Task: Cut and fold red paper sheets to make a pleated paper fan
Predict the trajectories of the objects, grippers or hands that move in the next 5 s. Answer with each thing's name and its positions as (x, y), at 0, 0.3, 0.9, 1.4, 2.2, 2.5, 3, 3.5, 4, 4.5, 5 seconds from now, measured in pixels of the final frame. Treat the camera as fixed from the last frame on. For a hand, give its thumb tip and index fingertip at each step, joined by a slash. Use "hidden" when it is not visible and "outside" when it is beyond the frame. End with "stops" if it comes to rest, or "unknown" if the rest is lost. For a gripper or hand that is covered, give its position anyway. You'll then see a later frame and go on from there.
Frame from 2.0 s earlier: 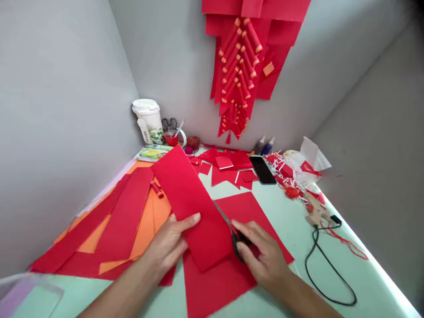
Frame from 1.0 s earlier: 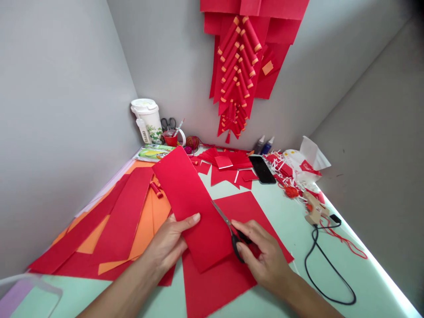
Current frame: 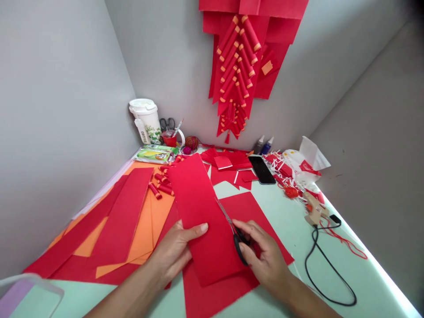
long rectangular red paper sheet: (204, 217) (204, 218) (200, 221) (199, 222) (199, 221) (199, 222) (202, 224) (136, 226) (214, 238) (211, 239) (171, 196)
black-handled scissors: (235, 231) (234, 231) (233, 235) (232, 232) (232, 232) (233, 232) (239, 229) (243, 216) (242, 216) (239, 220) (232, 225)
left hand: (210, 225)/(210, 210) (211, 226)/(211, 211) (199, 213)/(201, 204) (202, 214)/(203, 204) (202, 213)/(203, 205) (203, 214)/(203, 207) (203, 214)/(204, 206) (174, 209)/(175, 203) (204, 219)/(206, 197) (207, 217)/(209, 211) (174, 195)/(175, 186)
right hand: (242, 244)/(231, 223) (241, 244)/(231, 224) (240, 250)/(230, 228) (241, 249)/(231, 226) (241, 248)/(231, 226) (241, 247)/(232, 226) (244, 240)/(236, 220) (259, 234)/(241, 213) (240, 239)/(238, 214) (235, 237)/(236, 215) (245, 237)/(230, 221)

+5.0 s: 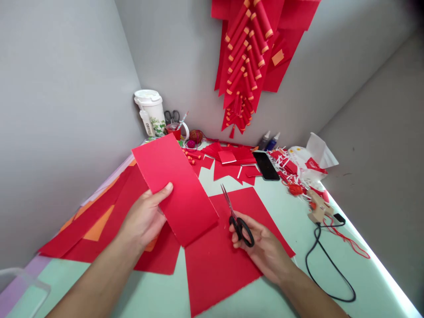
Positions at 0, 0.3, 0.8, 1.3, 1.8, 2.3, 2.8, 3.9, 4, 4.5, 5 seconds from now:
long rectangular red paper sheet: (174, 187) (163, 181) (159, 182) (161, 182) (159, 179) (159, 179) (159, 179) (161, 181) (162, 181) (164, 182) (166, 183)
black-handled scissors: (234, 218) (231, 230) (227, 234) stops
left hand: (178, 186)/(178, 177) (164, 180)/(166, 170) (161, 178)/(163, 168) (161, 180)/(163, 170) (161, 179)/(161, 168) (160, 179)/(161, 167) (161, 178)/(162, 166) (163, 179)/(164, 171) (163, 179)/(163, 171) (166, 180)/(167, 171) (169, 182)/(168, 172)
right hand: (247, 230)/(232, 214) (237, 242)/(227, 221) (235, 252)/(223, 228) stops

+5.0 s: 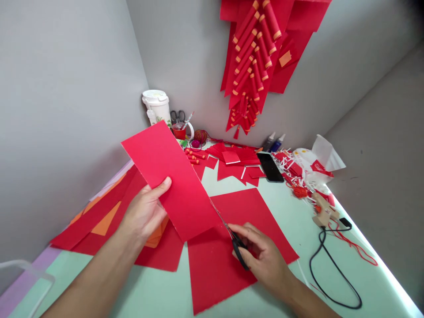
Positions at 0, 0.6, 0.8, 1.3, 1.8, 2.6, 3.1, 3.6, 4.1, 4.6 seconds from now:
long rectangular red paper sheet: (172, 180) (175, 182) (176, 181) (178, 184) (181, 185) (183, 186) (184, 187) (186, 189) (189, 192) (191, 192)
left hand: (175, 179)/(174, 170) (177, 181)/(178, 172) (178, 182)/(179, 172) (181, 183)/(181, 176) (184, 184)/(183, 175) (187, 186)/(186, 179) (188, 186)/(187, 179) (189, 187)/(190, 180) (189, 189)/(192, 182) (192, 191)/(194, 183)

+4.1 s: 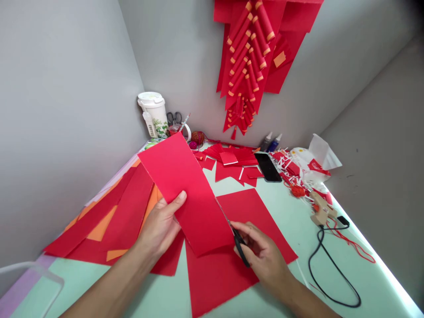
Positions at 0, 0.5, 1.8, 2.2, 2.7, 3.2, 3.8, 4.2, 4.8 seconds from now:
long rectangular red paper sheet: (186, 194) (188, 195) (194, 199) (196, 200) (198, 203) (200, 206) (205, 210) (206, 211) (209, 213)
black-handled scissors: (234, 231) (234, 230) (236, 228) (236, 227) (236, 226) (236, 226) stops
left hand: (186, 192)/(189, 184) (189, 194)/(191, 185) (196, 198)/(198, 188) (197, 200)/(201, 190) (201, 203)/(204, 193) (203, 202)/(205, 191) (205, 205)/(209, 197) (207, 207)/(210, 198) (208, 207)/(214, 201)
right hand: (237, 247)/(229, 224) (237, 245)/(229, 223) (238, 241)/(230, 221) (239, 240)/(231, 220) (239, 239)/(231, 219) (238, 239)/(232, 220) (239, 238)/(232, 218) (238, 236)/(233, 217) (239, 234)/(234, 216)

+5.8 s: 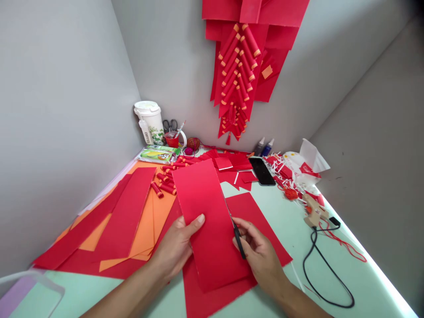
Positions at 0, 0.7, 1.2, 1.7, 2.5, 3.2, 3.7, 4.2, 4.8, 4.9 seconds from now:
long rectangular red paper sheet: (208, 223) (212, 228) (214, 230) (216, 232) (213, 244) (217, 248) (216, 247) (217, 249) (185, 221) (200, 241)
black-handled scissors: (235, 227) (237, 225) (237, 225) (238, 225) (237, 224) (241, 231) (241, 227) (244, 236) (244, 216) (246, 219)
left hand: (208, 215)/(213, 208) (212, 220)/(218, 214) (214, 220)/(219, 216) (215, 221)/(221, 217) (210, 217)/(218, 219) (209, 220)/(214, 220) (208, 220)/(217, 222) (210, 221)/(217, 221) (185, 212)/(189, 206) (191, 219)/(198, 208)
right hand: (233, 235)/(230, 220) (235, 232)/(232, 218) (236, 231)/(233, 219) (237, 230)/(233, 218) (239, 232)/(231, 218) (237, 232)/(228, 214) (241, 233)/(230, 216) (241, 237)/(227, 217) (248, 224)/(238, 211) (251, 224)/(239, 212)

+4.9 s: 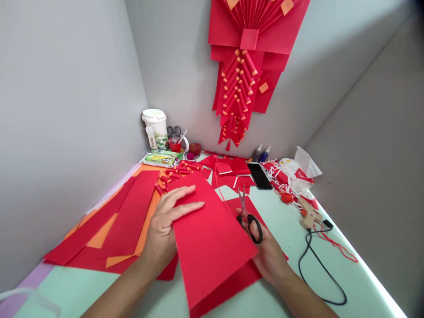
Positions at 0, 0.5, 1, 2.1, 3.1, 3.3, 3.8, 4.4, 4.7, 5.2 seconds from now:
long rectangular red paper sheet: (205, 234) (214, 231) (202, 208) (169, 187) (170, 188) (170, 188) (170, 188) (169, 188) (171, 188) (175, 190)
black-handled scissors: (246, 217) (242, 224) (239, 224) (228, 246) (228, 243) stops
left hand: (197, 215)/(203, 206) (200, 209)/(191, 182) (198, 205)/(202, 197) (166, 187)/(171, 177) (170, 188)/(173, 178) (169, 188)/(172, 177) (169, 189)/(172, 177) (168, 188)/(172, 177) (169, 189)/(172, 177) (173, 190)/(175, 179)
right hand: (250, 222)/(239, 212) (235, 243)/(233, 214) (230, 239)/(232, 215) (225, 257)/(217, 238) (226, 261)/(218, 237) (226, 260)/(218, 236) (228, 260)/(219, 237) (227, 258)/(218, 236) (225, 259)/(218, 236) (229, 256)/(220, 234)

